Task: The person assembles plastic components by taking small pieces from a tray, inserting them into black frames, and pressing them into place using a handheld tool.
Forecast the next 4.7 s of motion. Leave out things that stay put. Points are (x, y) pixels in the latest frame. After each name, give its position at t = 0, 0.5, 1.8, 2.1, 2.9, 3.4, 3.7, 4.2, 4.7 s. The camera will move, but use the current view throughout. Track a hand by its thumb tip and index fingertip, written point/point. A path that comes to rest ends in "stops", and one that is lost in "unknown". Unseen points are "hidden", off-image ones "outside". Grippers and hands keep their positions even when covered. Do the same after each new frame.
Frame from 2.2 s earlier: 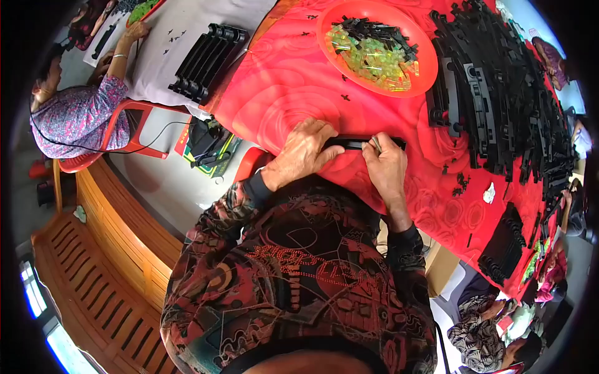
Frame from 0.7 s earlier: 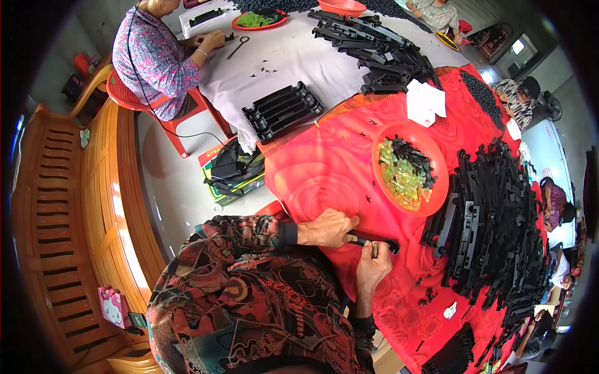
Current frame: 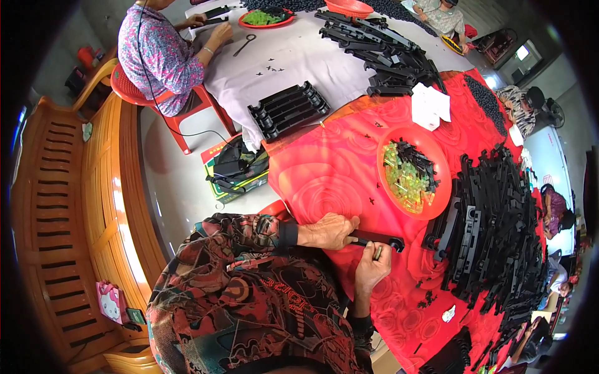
long black plastic frame: (367, 239) (368, 238) (368, 211) (362, 208) (357, 209) (353, 211) (357, 208) (358, 212) (364, 215)
thin metal hand tool: (377, 252) (377, 253) (386, 232) (377, 220) (360, 217) (360, 223) (368, 221) (367, 224) (370, 230)
left hand: (351, 241)/(350, 226) (352, 242)/(353, 226) (347, 217)/(353, 206) (341, 213)/(348, 202) (339, 211)/(338, 201) (342, 209)/(346, 197) (343, 210)/(344, 199) (346, 217)/(342, 205) (349, 219)/(347, 207)
right hand: (372, 243)/(373, 250) (370, 243)/(373, 252) (375, 221)/(379, 223) (367, 213)/(372, 213) (356, 214)/(362, 213) (351, 214)/(358, 220) (360, 214)/(366, 218) (360, 218)/(366, 220) (363, 220)/(370, 225)

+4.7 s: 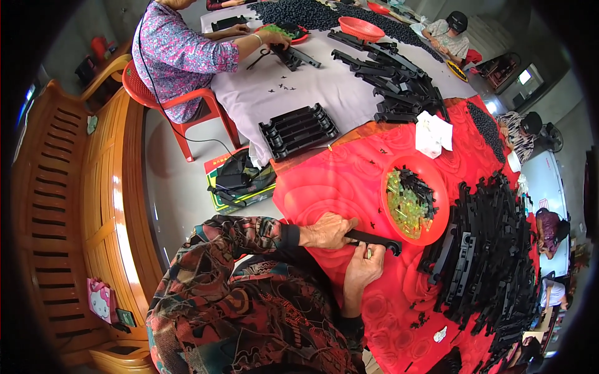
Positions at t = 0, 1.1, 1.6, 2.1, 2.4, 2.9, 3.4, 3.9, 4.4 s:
long black plastic frame: (364, 238) (368, 242) (364, 251) (363, 257) stops
thin metal hand tool: (369, 252) (374, 260) (373, 262) (370, 268) (369, 267) (368, 270) (379, 281) (397, 277) (380, 270)
left hand: (349, 241)/(348, 229) (352, 246)/(353, 235) (353, 252)/(351, 241) (349, 258)/(351, 246) (349, 255)/(353, 245) (350, 254)/(357, 240) (349, 248)/(356, 236) stops
right hand: (363, 243)/(369, 248) (368, 249)/(371, 255) (366, 256)/(371, 262) (365, 262)/(368, 266) (363, 262)/(366, 264) (365, 263)/(369, 259) (372, 271)/(375, 266) (411, 278)/(400, 271) (379, 266)/(382, 266)

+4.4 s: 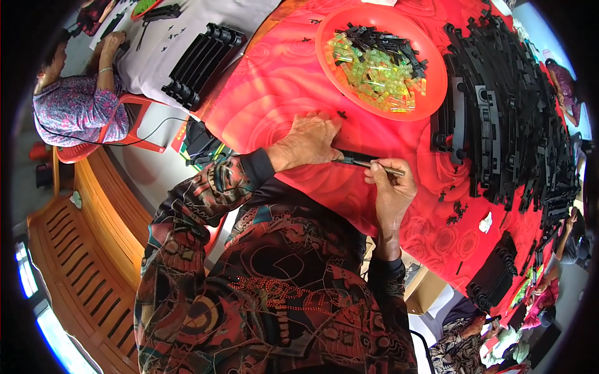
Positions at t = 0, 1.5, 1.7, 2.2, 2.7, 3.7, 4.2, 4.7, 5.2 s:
thin metal hand tool: (378, 167) (374, 165) (374, 165) (374, 164) (374, 170) (373, 171) (374, 168) (390, 179) (369, 168)
left hand: (335, 151)/(328, 131) (340, 160)/(330, 148) (341, 161)/(330, 149) (340, 161)/(331, 150) (341, 162)/(331, 150) (344, 164)/(332, 150) (345, 161)/(333, 148) (334, 162)/(331, 149) (315, 171)/(326, 159)
right hand: (376, 163)/(380, 162) (371, 158)/(375, 162) (370, 158)/(375, 162) (370, 158)/(375, 164) (369, 164)/(374, 169) (368, 164)/(372, 170) (368, 163)/(372, 167) (389, 171)/(392, 173) (365, 161)/(369, 165)

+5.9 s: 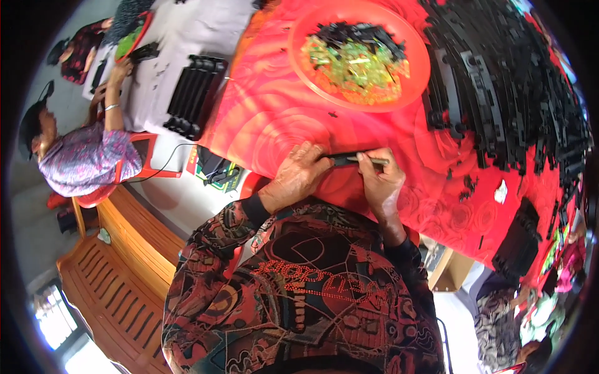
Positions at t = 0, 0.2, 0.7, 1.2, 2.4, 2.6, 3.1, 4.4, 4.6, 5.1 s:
long black plastic frame: (341, 160) (344, 161) (226, 106) (224, 89) (228, 90) (222, 99) stops
thin metal hand tool: (368, 160) (375, 162) (375, 172) (373, 174) (374, 175) (368, 174) (455, 146) (421, 118) (430, 139) (411, 201)
long black plastic frame: hidden hidden hidden (437, 95) (437, 95) (437, 95) (437, 95) (419, 110) (424, 124) (381, 187)
left hand: (323, 172)/(330, 163) (330, 173)/(332, 168) (227, 125)/(221, 121) (227, 109)/(222, 107) (227, 108)/(221, 104) (227, 109)/(210, 99) (280, 156)/(270, 130) (281, 152)/(275, 128) (283, 148)/(274, 127) (337, 182)/(345, 148)
right hand: (361, 155)/(368, 160) (371, 159)/(375, 161) (374, 166)/(379, 168) (373, 170)/(377, 171) (370, 169)/(376, 170) (366, 169)/(371, 172) (446, 134)/(437, 138) (412, 116)/(428, 114) (423, 137)/(435, 138) (403, 206)/(406, 198)

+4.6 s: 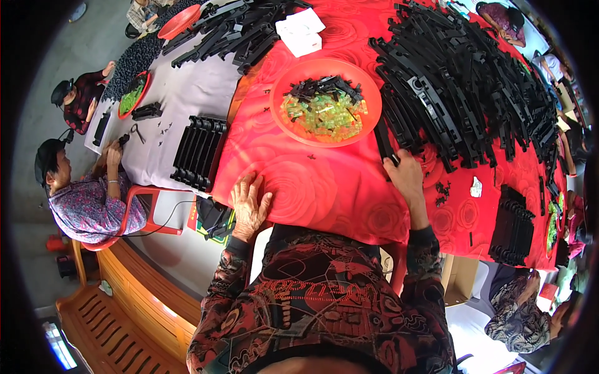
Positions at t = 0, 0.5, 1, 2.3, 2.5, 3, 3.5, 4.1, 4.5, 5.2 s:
thin metal hand tool: (394, 159) (387, 215) (358, 168) (337, 104) (350, 99) (348, 112) (349, 116) (343, 102) (347, 104) (356, 108)
long black plastic frame: (385, 148) (357, 208) (325, 180) stops
left hand: (270, 193)/(259, 176) (318, 212)/(318, 180) (312, 189)/(307, 171) stops
right hand: (387, 159)/(398, 157) (381, 221)/(383, 214) (354, 172)/(355, 165) (333, 108)/(336, 101) (346, 102)/(349, 97) (350, 115)/(352, 108) (348, 121)/(350, 113) (343, 105)/(345, 98) (343, 96)/(344, 93) (348, 108)/(354, 108)

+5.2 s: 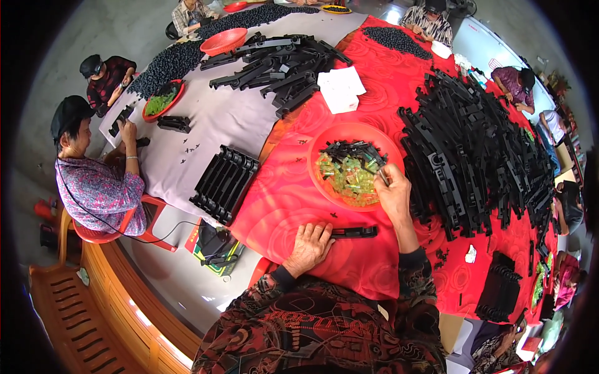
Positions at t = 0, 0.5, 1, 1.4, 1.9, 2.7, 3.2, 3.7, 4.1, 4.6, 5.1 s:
thin metal hand tool: (384, 177) (343, 241) (363, 256) (386, 247) (406, 245) (377, 195) (375, 193) (377, 199) (366, 236) (352, 242) (346, 243)
small flat black strip: hidden (341, 236) (343, 252) (368, 243) (390, 240) stops
small yellow-green vial: hidden hidden hidden hidden hidden hidden hidden hidden (352, 236) (340, 241) hidden
left hand: (332, 241)/(329, 224) (323, 232)/(330, 240) (332, 252)/(330, 257) (332, 253)/(329, 245) (315, 241)/(311, 222) (319, 241)/(319, 223) (320, 239)/(320, 223) (319, 240)/(320, 223) (324, 251)/(324, 233) (329, 255)/(332, 240) (328, 253)/(335, 240)
right hand: (377, 176)/(382, 177) (353, 245)/(354, 241) (350, 256)/(353, 249) (375, 245)/(376, 245) (399, 240)/(401, 242) (378, 196)/(378, 193) (376, 197)/(382, 193) (373, 204)/(375, 200) (363, 235)/(362, 231) (348, 242)/(351, 237) (348, 247)/(349, 238)

